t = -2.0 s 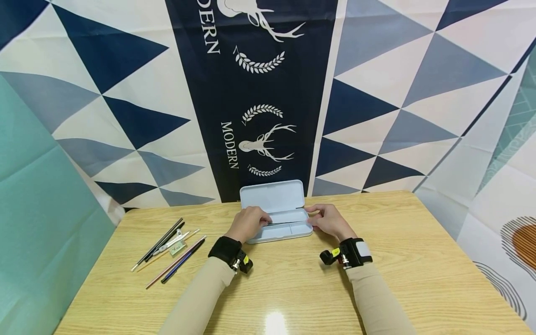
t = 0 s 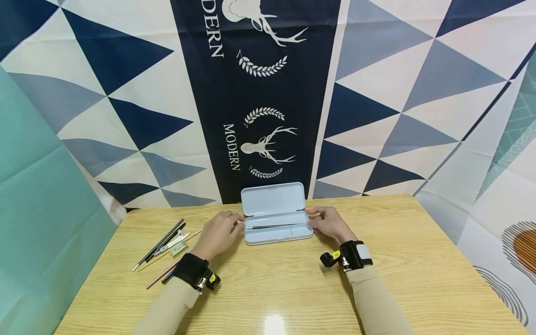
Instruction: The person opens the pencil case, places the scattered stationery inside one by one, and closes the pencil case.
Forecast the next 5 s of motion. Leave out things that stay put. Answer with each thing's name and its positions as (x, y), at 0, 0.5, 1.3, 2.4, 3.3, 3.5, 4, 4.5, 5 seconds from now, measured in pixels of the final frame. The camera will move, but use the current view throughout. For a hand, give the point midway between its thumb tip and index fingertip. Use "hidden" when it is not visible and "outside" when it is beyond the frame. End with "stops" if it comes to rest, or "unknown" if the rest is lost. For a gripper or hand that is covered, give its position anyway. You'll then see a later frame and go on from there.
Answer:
left hand: (252, 223) (231, 222) (200, 226) (178, 234) (175, 237) (174, 237) (169, 241) stops

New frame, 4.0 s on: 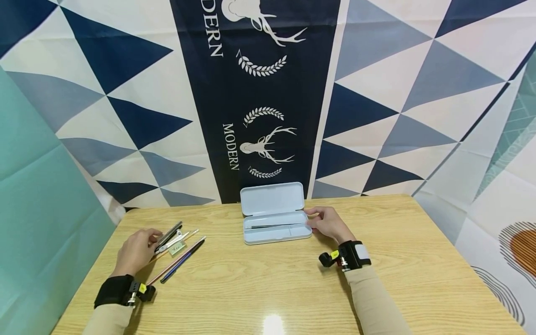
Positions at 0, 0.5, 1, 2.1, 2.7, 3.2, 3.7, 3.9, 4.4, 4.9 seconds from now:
gray pencil: (157, 243) (157, 244) (156, 243) (154, 227) (165, 224) (171, 224) (178, 224) (181, 224) (190, 225) (197, 225)
left hand: (167, 240) (167, 242) (166, 241) (166, 226) (178, 225) (184, 224) (191, 224) (194, 224) (204, 225) (211, 224)

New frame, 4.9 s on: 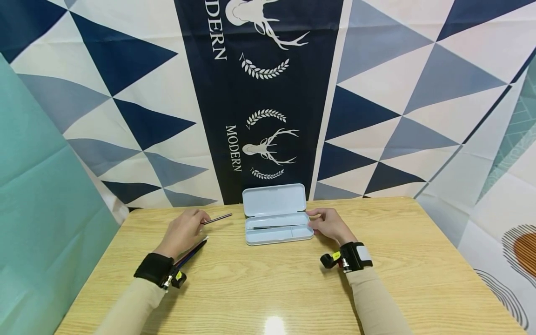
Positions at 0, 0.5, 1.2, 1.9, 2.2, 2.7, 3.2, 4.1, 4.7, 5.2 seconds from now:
gray pencil: (199, 225) (207, 225) (222, 222) (241, 220) (247, 221) (256, 222) (266, 220) (277, 217) (279, 221) (278, 222)
left hand: (214, 224) (221, 223) (235, 220) (252, 220) (259, 222) (269, 222) (278, 220) (288, 215) (289, 220) (289, 220)

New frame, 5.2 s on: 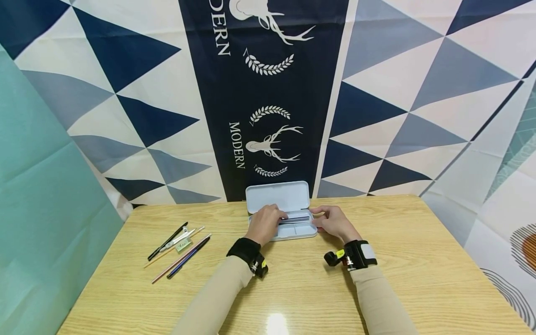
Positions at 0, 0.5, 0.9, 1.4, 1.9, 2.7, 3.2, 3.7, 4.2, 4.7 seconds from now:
left hand: (293, 218) (292, 218) (292, 219) (292, 219) (292, 217) (293, 211) (295, 210) (290, 214) (274, 215) (260, 217)

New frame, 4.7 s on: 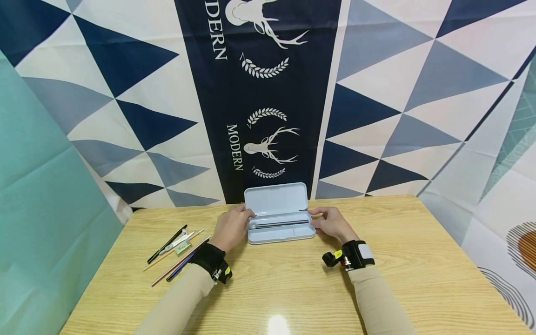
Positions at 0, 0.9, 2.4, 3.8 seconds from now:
left hand: (259, 218) (230, 221) (184, 229) (182, 236)

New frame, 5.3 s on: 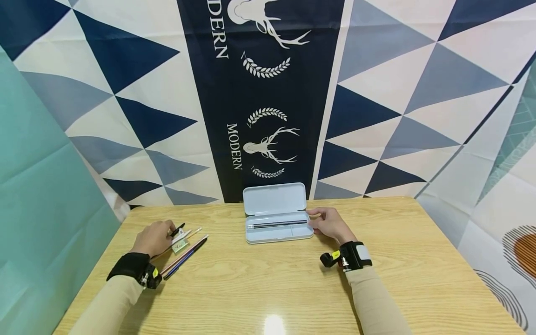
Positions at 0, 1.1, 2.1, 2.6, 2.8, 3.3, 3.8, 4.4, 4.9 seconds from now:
black pen: (167, 239) (165, 230) (173, 225) (181, 226) (184, 226) (189, 229) (194, 231) (200, 230) (205, 230)
left hand: (181, 236) (180, 224) (190, 219) (199, 220) (202, 220) (206, 223) (211, 224) (218, 223) (222, 224)

